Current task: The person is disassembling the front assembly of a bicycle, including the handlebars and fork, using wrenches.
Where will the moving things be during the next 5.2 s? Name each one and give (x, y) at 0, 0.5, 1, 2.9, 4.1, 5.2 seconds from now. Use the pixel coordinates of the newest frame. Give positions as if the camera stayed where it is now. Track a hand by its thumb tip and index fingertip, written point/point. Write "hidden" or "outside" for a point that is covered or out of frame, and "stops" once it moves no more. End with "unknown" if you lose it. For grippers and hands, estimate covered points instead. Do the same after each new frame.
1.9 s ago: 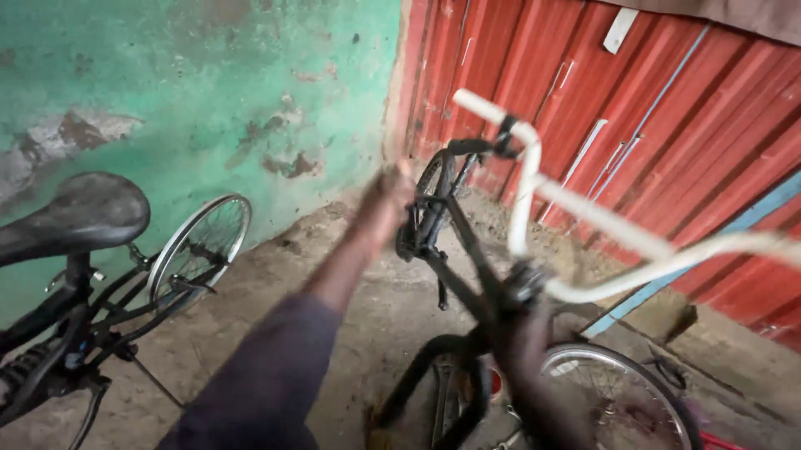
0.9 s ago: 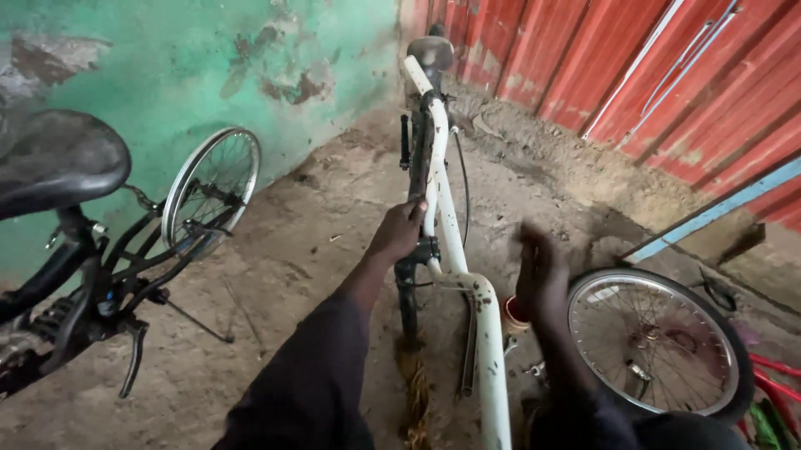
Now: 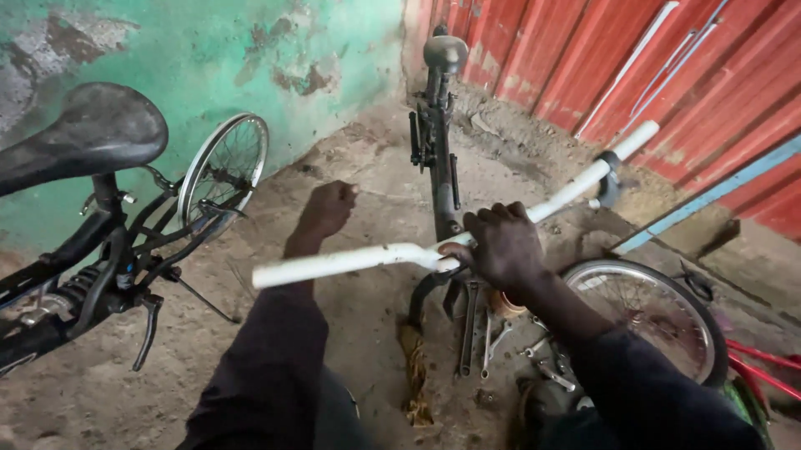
black BMX bicycle with white handlebars: (444, 219) (461, 216) (463, 214) (421, 238) (400, 224) (380, 223)
left hand: (354, 190)/(351, 195) (254, 134)/(266, 133) (470, 189)/(440, 211) (424, 186)/(411, 187) (328, 168)/(332, 184) (299, 217)/(288, 227)
right hand: (439, 256)/(473, 236) (469, 252)/(508, 251) (492, 264)/(510, 240) (561, 360)/(520, 327) (542, 290)/(512, 311) (429, 97)/(414, 131)

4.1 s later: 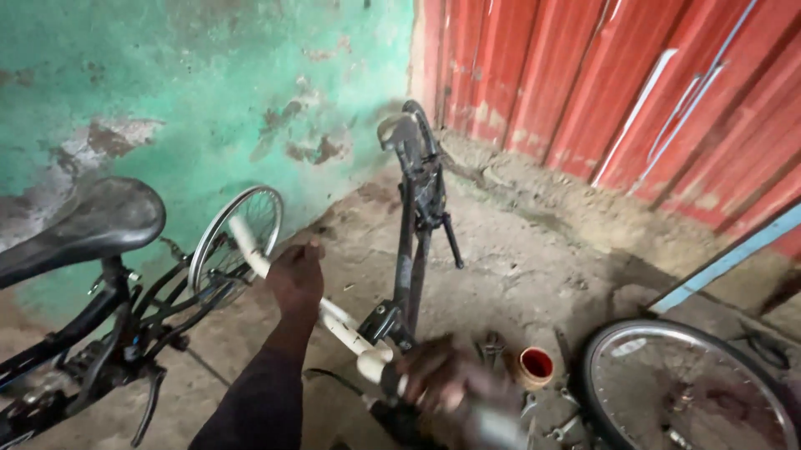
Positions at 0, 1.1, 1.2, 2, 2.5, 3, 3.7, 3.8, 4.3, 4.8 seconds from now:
black BMX bicycle with white handlebars: (403, 294) (382, 294) (382, 294) (352, 281) (348, 288) (352, 293) (338, 283) stops
left hand: (309, 250)/(314, 263) (291, 293)/(283, 303) (291, 291)/(282, 308) (248, 282)/(260, 301) (215, 286)/(237, 280) (252, 256)/(248, 260) (517, 446)/(524, 429) outside/(523, 440) outside outside
right hand: (438, 396)/(423, 415) (377, 189)/(371, 218) (373, 192)/(366, 220) (517, 299)/(500, 312) (545, 305)/(536, 313) (574, 322)/(569, 322) (609, 449)/(610, 445) (608, 447)/(611, 446) (665, 449)/(680, 447) (592, 446)/(603, 444)

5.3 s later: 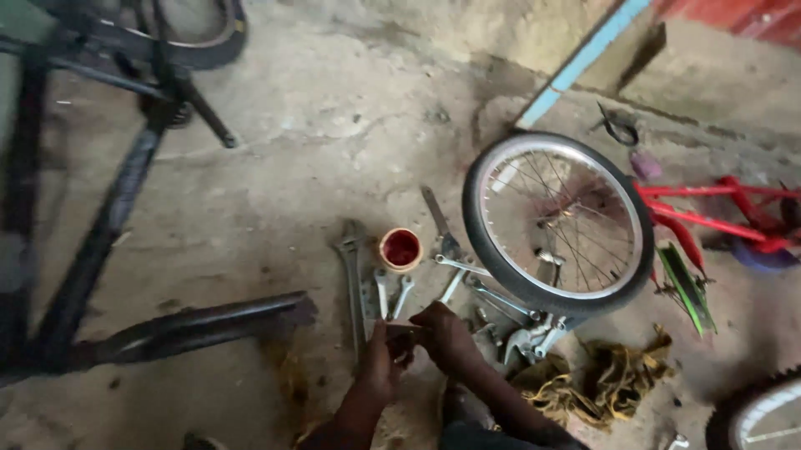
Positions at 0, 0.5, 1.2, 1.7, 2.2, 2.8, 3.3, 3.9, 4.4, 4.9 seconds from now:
black BMX bicycle with white handlebars: (75, 275) (75, 275) (75, 275) (75, 275) (75, 275) (75, 275) (55, 282) (69, 284) (91, 259) (49, 282)
dirty yellow rag: (290, 381) (290, 381) (290, 381) (288, 361) (327, 382) (319, 395) (319, 364) (319, 358) outside (474, 297)
small silver wrench: (407, 329) (252, 290) (113, 342) (136, 339) outside (17, 403) outside outside (72, 309) (97, 328)
thin metal hex key: (400, 325) (116, 391) outside outside hidden hidden hidden outside hidden hidden
left hand: (379, 321)/(403, 333) (61, 396)/(111, 368) outside outside outside outside outside outside outside outside
right hand: (416, 338)/(415, 326) outside (317, 395)/(296, 365) (277, 429)/(267, 425) (332, 412)/(335, 405) outside/(291, 436) (313, 413)/(331, 408) (332, 419)/(336, 404) (374, 391)/(372, 384) (444, 322)/(460, 340)

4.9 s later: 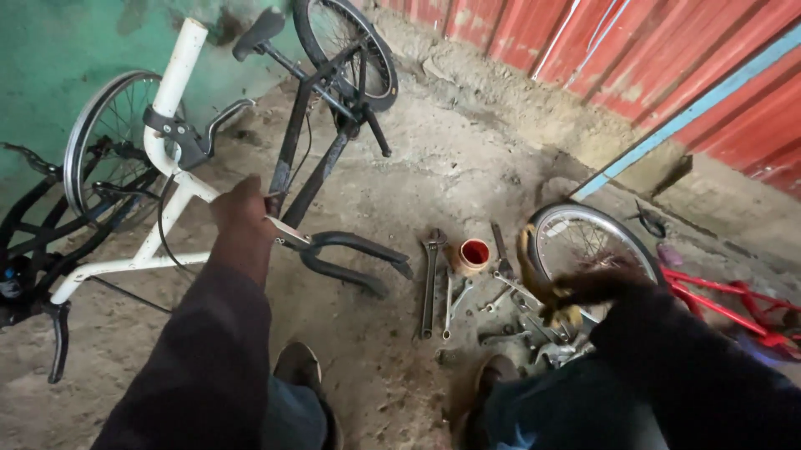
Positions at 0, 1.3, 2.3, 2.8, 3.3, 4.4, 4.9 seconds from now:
black BMX bicycle with white handlebars: (290, 188) (259, 189) (259, 189) (259, 189) (259, 189) (259, 189) (276, 201)
small silver wrench: (289, 230) (411, 216) (404, 214) (414, 241) (425, 251) (432, 238) (414, 249)
thin metal hex key: hidden (393, 157) (417, 177) (415, 183) (385, 215) (429, 185) (408, 194)
left hand: (253, 175)/(252, 187) (373, 156)/(378, 142) (403, 219)/(401, 211) (396, 218)/(391, 211) (380, 215)/(374, 211) (253, 157)/(259, 194) (128, 136)/(158, 150)
right hand: (527, 271)/(533, 291) (424, 164)/(388, 194) (412, 189)/(405, 187) (415, 186)/(411, 189) (396, 211)/(387, 217) (428, 198)/(417, 199) (406, 205)/(399, 207)

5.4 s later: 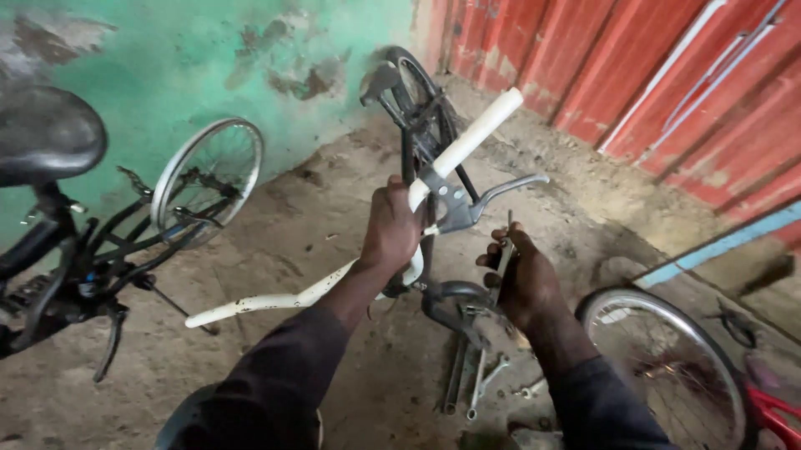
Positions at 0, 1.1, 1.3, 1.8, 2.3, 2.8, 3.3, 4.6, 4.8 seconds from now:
black BMX bicycle with white handlebars: (419, 225) (446, 204) (447, 201) (448, 208) (450, 230) (445, 205) (438, 213) (432, 247) (437, 236)
thin metal hex key: (509, 220) hidden hidden hidden (574, 149) (663, 134) (646, 182) (707, 218) (688, 184)
left hand: (423, 203)/(407, 188) (489, 222)/(471, 195) (458, 208)/(454, 197) (503, 207)/(505, 202) (413, 290)/(404, 283) (418, 252)/(410, 243) (403, 254)/(397, 249) (299, 239)/(260, 256) (285, 228)/(279, 235)
right hand: (514, 226)/(495, 236) (491, 287)/(488, 284) (598, 214)/(569, 223) (598, 135)/(593, 173) (599, 139)/(594, 162) (721, 119)/(695, 164) (720, 175)/(686, 172) (734, 233)/(720, 225) (719, 196)/(701, 197)

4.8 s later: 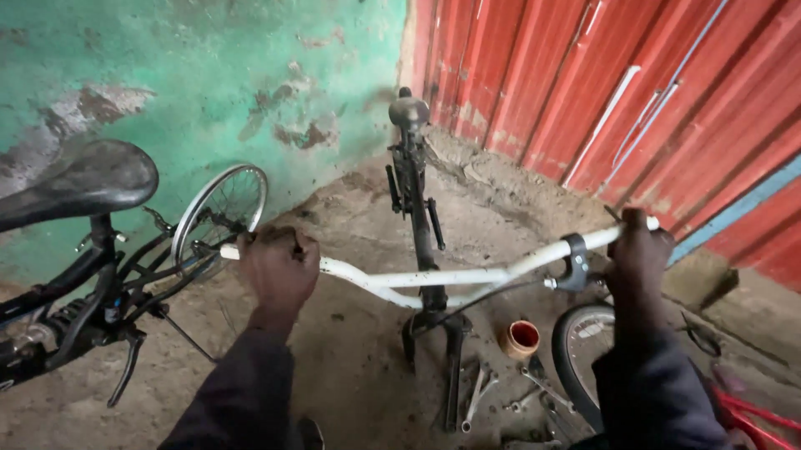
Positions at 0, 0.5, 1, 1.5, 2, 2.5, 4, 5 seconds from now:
black BMX bicycle with white handlebars: (425, 250) (430, 237) (434, 225) (444, 231) (429, 230) (425, 225) (437, 239) (429, 241)
small silver wrench: hidden hidden hidden (452, 345) (446, 339) (436, 341) (412, 346) hidden
thin metal hex key: (612, 214) hidden hidden hidden hidden hidden (439, 302) (452, 283)
left hand: (313, 242)/(307, 249) (425, 255)/(393, 244) (465, 317)/(463, 228) (443, 259)/(446, 256) (442, 266)/(423, 259) (448, 258)/(426, 256) (450, 277)/(433, 257) (413, 236)/(397, 254)
right hand: (633, 222)/(623, 224) (635, 196)/(620, 214) (571, 284)/(575, 278) (463, 332)/(452, 327) (464, 314)/(442, 322) (459, 293)/(453, 302) (439, 313)/(431, 319) (464, 283)/(463, 300)

